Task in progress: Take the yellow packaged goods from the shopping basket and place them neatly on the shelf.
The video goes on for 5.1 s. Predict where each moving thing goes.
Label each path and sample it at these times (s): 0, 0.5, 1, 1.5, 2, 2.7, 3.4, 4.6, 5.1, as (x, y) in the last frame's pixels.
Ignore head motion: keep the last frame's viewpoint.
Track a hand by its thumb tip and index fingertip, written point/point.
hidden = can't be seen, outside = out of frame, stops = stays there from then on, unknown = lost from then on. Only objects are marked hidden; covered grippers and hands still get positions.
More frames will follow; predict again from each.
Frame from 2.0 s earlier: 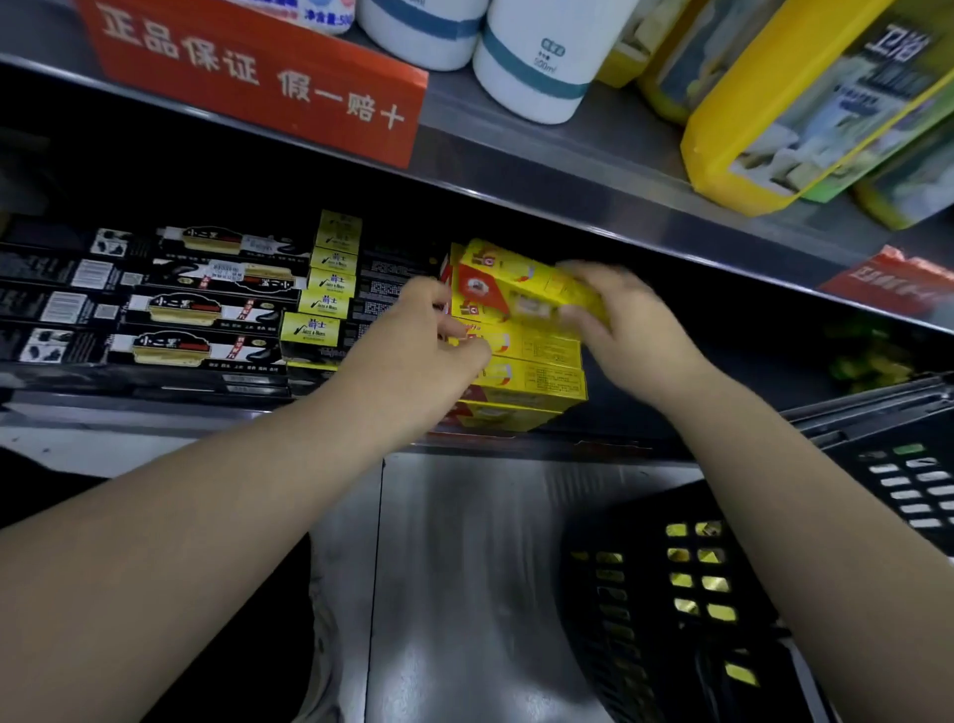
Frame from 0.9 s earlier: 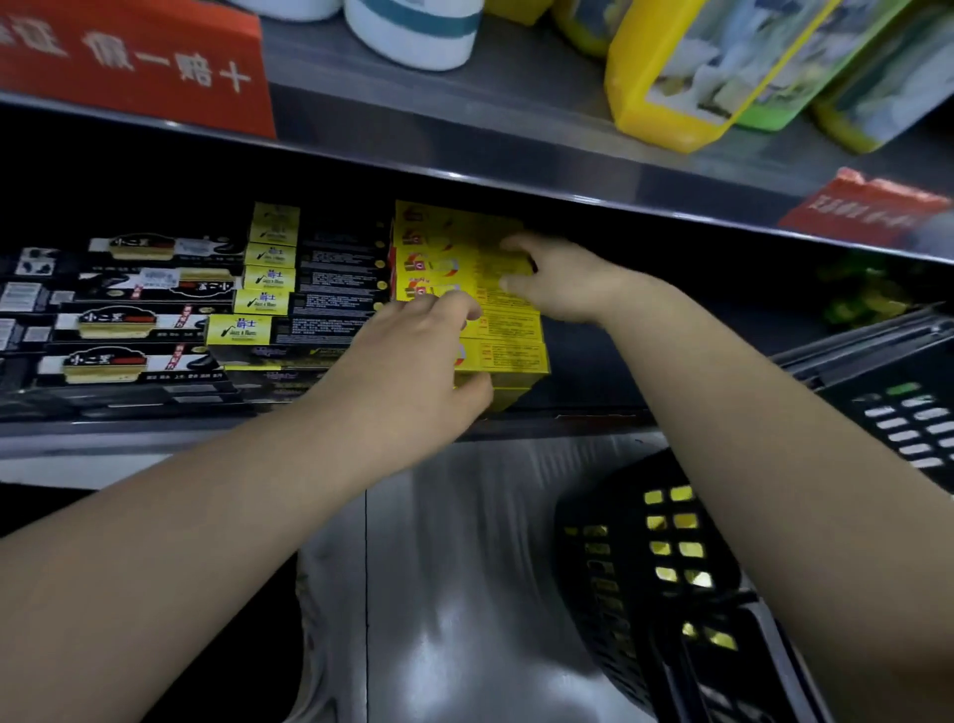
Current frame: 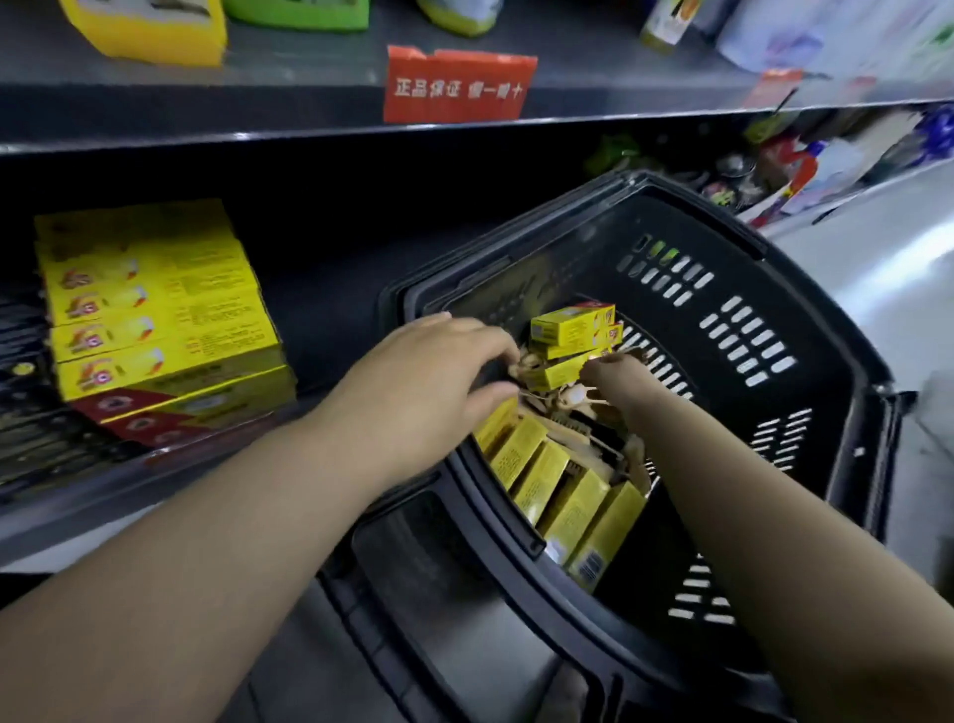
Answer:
slim yellow and red box: (566, 368) (576, 370) (571, 323) (557, 319) (548, 317) (541, 309) (547, 312) outside outside
slim yellow and red box: (572, 322) (572, 322) (572, 322) (597, 318) (603, 292) (590, 311) (592, 318) outside outside
slim yellow and red box: (584, 344) (584, 344) (584, 344) (584, 344) (584, 344) (584, 344) (610, 299) (103, 308) (116, 333)
left hand: (529, 378)/(529, 350) (565, 358)/(565, 332) (597, 360)/(551, 325) (585, 336)/(561, 305) (579, 316)/(550, 305) (590, 324)/(541, 292) (587, 331)/(547, 291) outside outside
right hand: (580, 370)/(575, 373) (550, 376)/(542, 376) (519, 420)/(534, 390) (561, 329)/(548, 351) (574, 351)/(582, 347) (592, 340)/(568, 340) (560, 313)/(557, 322) (216, 319)/(203, 260) (223, 339)/(197, 294)

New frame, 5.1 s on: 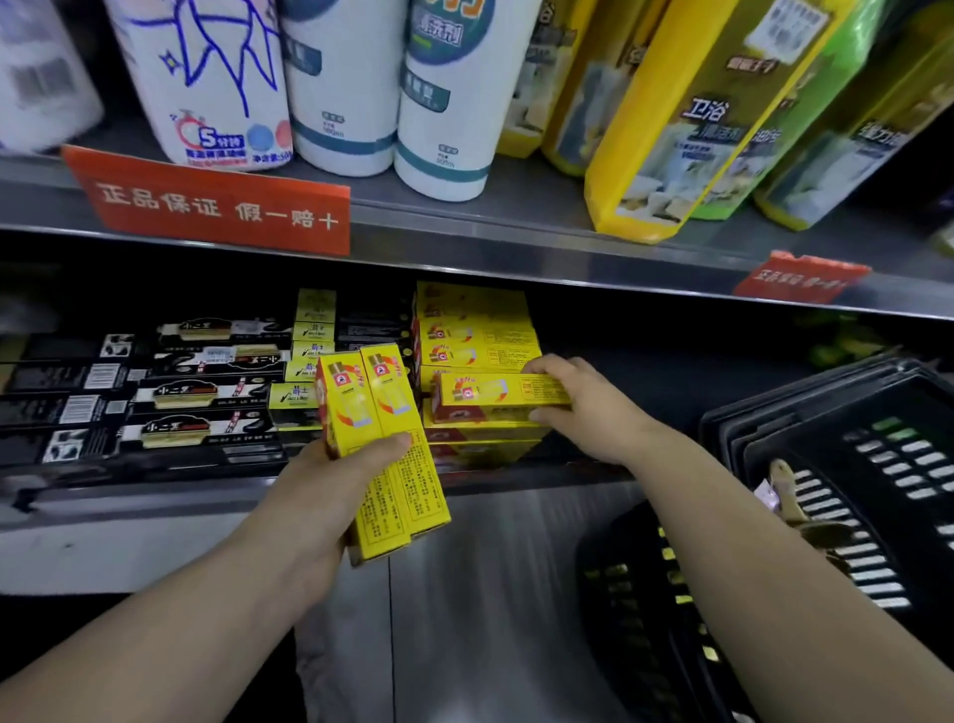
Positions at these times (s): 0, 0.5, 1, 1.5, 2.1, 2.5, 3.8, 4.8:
slim yellow and red box: (359, 455) (374, 450) (401, 448) (391, 449) (410, 447) (411, 439) (490, 330) (487, 327)
slim yellow and red box: (405, 438) (420, 434) (447, 428) (522, 339) (487, 356) stops
slim yellow and red box: (501, 395) (500, 399) (498, 401) (498, 401) (498, 401) (482, 387) (499, 390) (496, 388)
left hand: (415, 435)/(410, 429) (427, 430)/(418, 421) (453, 431)/(444, 418) (429, 412)/(416, 417) (436, 408)/(425, 412) (436, 401)/(424, 405) (443, 400)/(428, 370) (456, 390)/(442, 319)
right hand: (528, 410)/(518, 370) (523, 413)/(514, 369) (450, 422)/(458, 395) (542, 364)/(535, 320) (499, 366)/(496, 331) (513, 412)/(502, 339) (510, 336)/(501, 310) (525, 365)/(541, 361)

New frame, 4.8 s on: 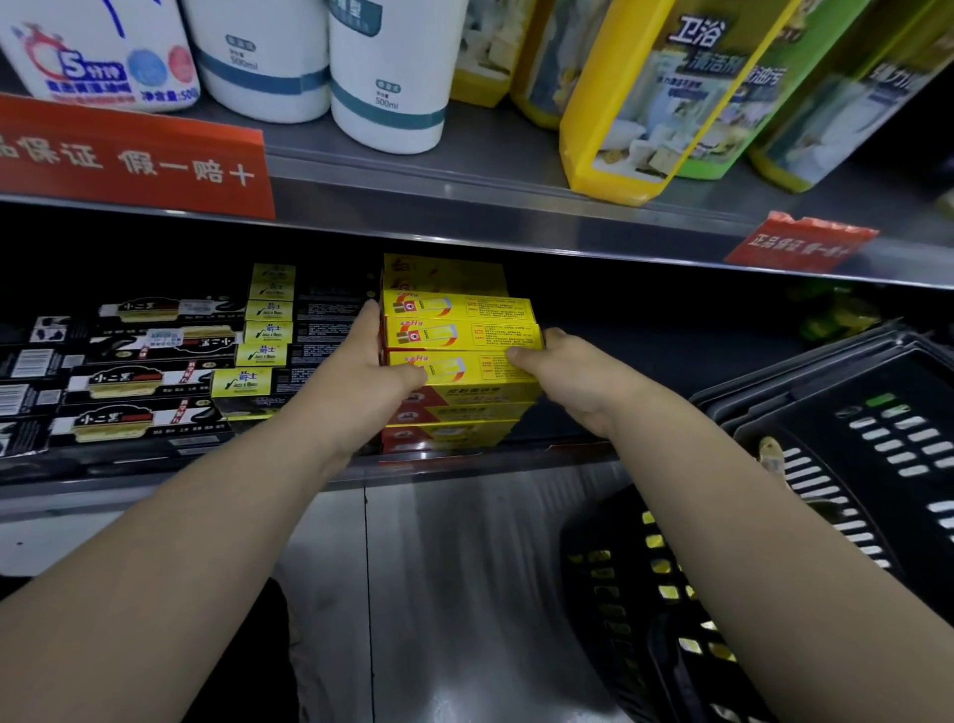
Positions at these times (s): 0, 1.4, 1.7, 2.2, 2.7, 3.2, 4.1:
slim yellow and red box: (462, 334) (546, 343) stops
slim yellow and red box: (464, 371) (573, 387) stops
wide yellow and white box: hidden (657, 528) (647, 534) (884, 555) (855, 474) (860, 488) (804, 500)
wide yellow and white box: hidden (853, 641) (853, 641) (853, 641) (853, 641) (746, 628) outside
left hand: (422, 373)/(406, 295) (813, 516)/(796, 504) (833, 486)/(750, 506) (888, 469)/(850, 470) (917, 456)/(870, 452) (936, 464)/(864, 462) (860, 464)/(809, 463)
right hand: (501, 344)/(521, 339) (689, 537)/(717, 517) (680, 552)/(709, 524) outside/(939, 491) (810, 525)/(792, 530) (735, 583)/(746, 567) (949, 481)/(897, 458)

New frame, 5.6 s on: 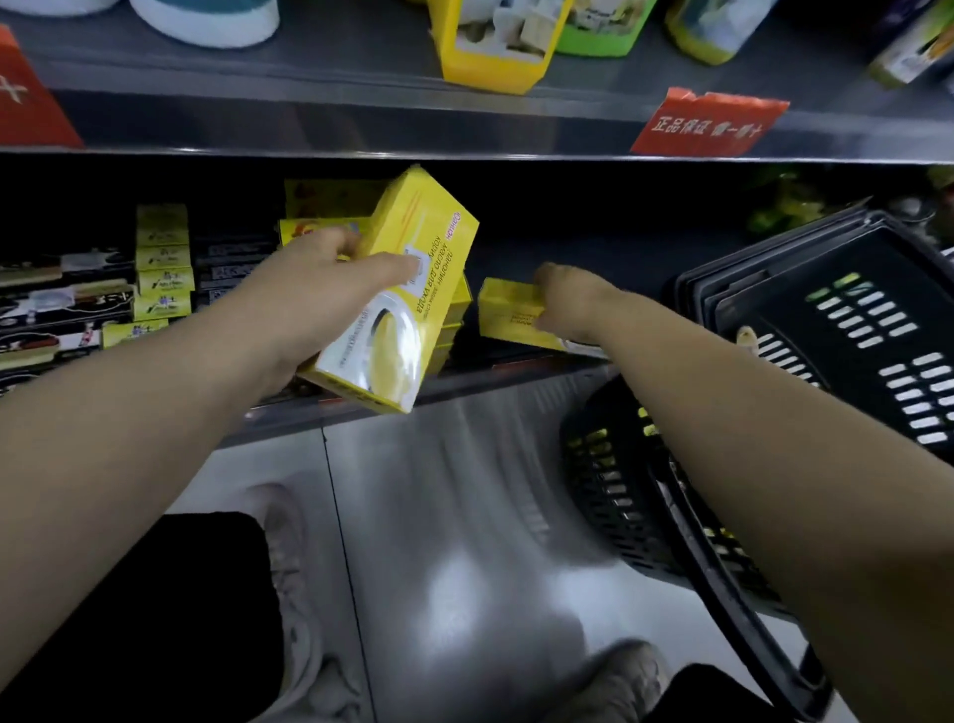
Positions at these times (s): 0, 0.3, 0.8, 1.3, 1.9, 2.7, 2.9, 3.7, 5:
wide yellow and white box: (395, 291) (404, 274) (420, 276) (530, 290) (526, 269) (487, 305) (489, 303) (504, 304) (504, 304)
wide yellow and white box: (529, 316) (489, 333) stops
left hand: (420, 250)/(403, 262) (431, 233)/(415, 240) (434, 246)/(439, 259) (539, 286)/(514, 260) (398, 360)/(424, 186) (425, 320)/(401, 204) (424, 328)/(401, 205) (485, 342)/(509, 240) (800, 406)/(796, 401)
right hand: (544, 312)/(541, 278) (524, 334)/(492, 304) (499, 328)/(496, 275) (539, 309)/(507, 287) (530, 278)/(547, 241) (508, 353)/(485, 280) (507, 353)/(499, 269) (546, 331)/(539, 278) (638, 433)/(643, 449)

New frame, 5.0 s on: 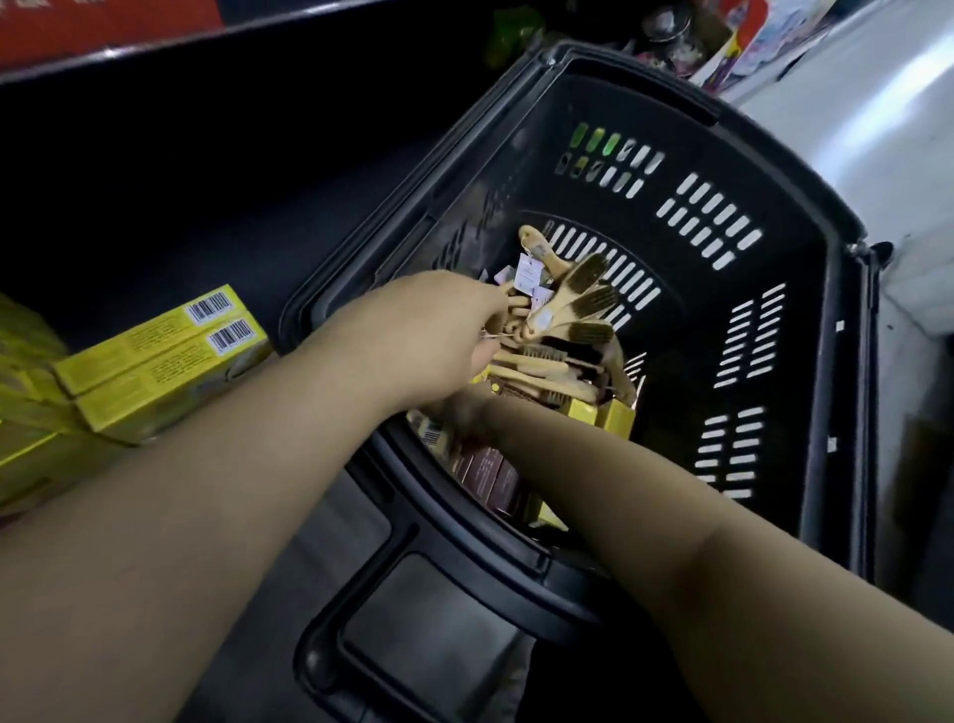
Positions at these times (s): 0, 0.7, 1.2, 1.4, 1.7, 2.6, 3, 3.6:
wide yellow and white box: (434, 434) (573, 314) (536, 307) (534, 315) (527, 307) (509, 302) (492, 296) (490, 292)
wide yellow and white box: hidden (574, 488) (559, 472) (542, 470) (540, 469) (628, 304) (562, 321) (555, 318)
wide yellow and white box: hidden (623, 497) (623, 497) (623, 497) (623, 497) (623, 497) (623, 497) (595, 452)
left hand: (499, 340)/(503, 332) (558, 285)/(565, 294) (533, 284)/(518, 267) (535, 290)/(520, 274) (527, 284)/(516, 259) (514, 278)/(504, 280) (577, 289)/(518, 281) (563, 281)/(507, 270)
right hand: (422, 406)/(436, 421) (587, 338)/(531, 302) (543, 446)/(582, 414) (519, 441)/(568, 398) (512, 420)/(531, 395) (646, 272)/(597, 283) (624, 257)/(558, 286) (569, 442)/(600, 430)

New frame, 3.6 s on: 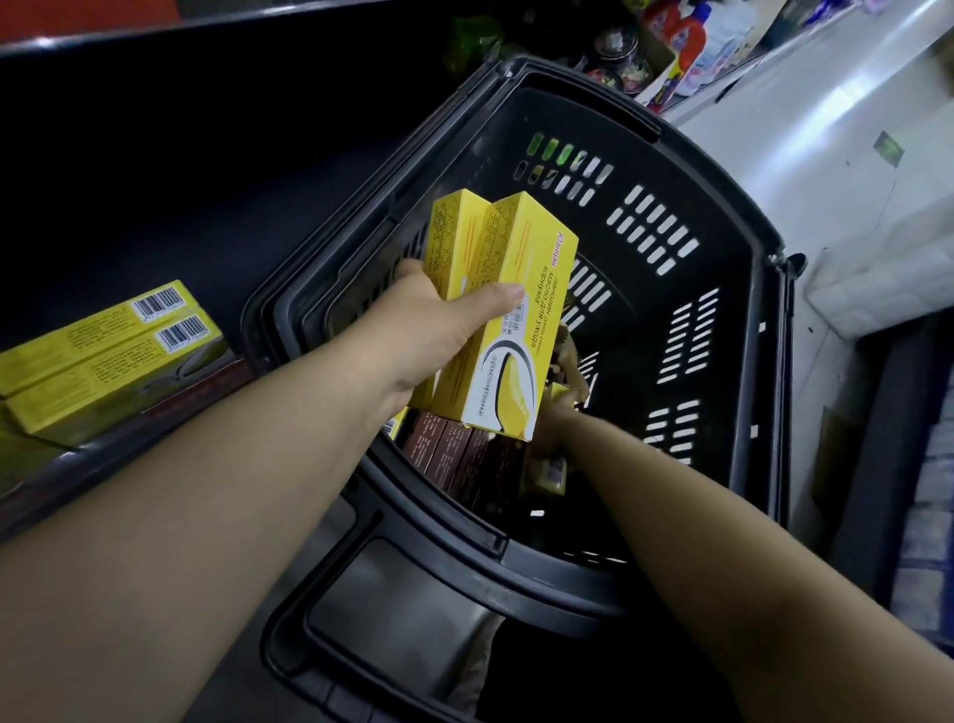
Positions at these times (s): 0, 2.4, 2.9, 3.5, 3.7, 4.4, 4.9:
wide yellow and white box: (450, 291) outside hidden outside outside outside outside
wide yellow and white box: (511, 316) outside outside (29, 237) (36, 237) (28, 275) (28, 275)
wide yellow and white box: (550, 444) (44, 298) stops
left hand: (518, 281)/(467, 271) outside outside outside outside outside outside
right hand: (526, 437)/(555, 425) (85, 275)/(84, 253) outside (56, 247)/outside (70, 241)/outside outside outside/(68, 248)

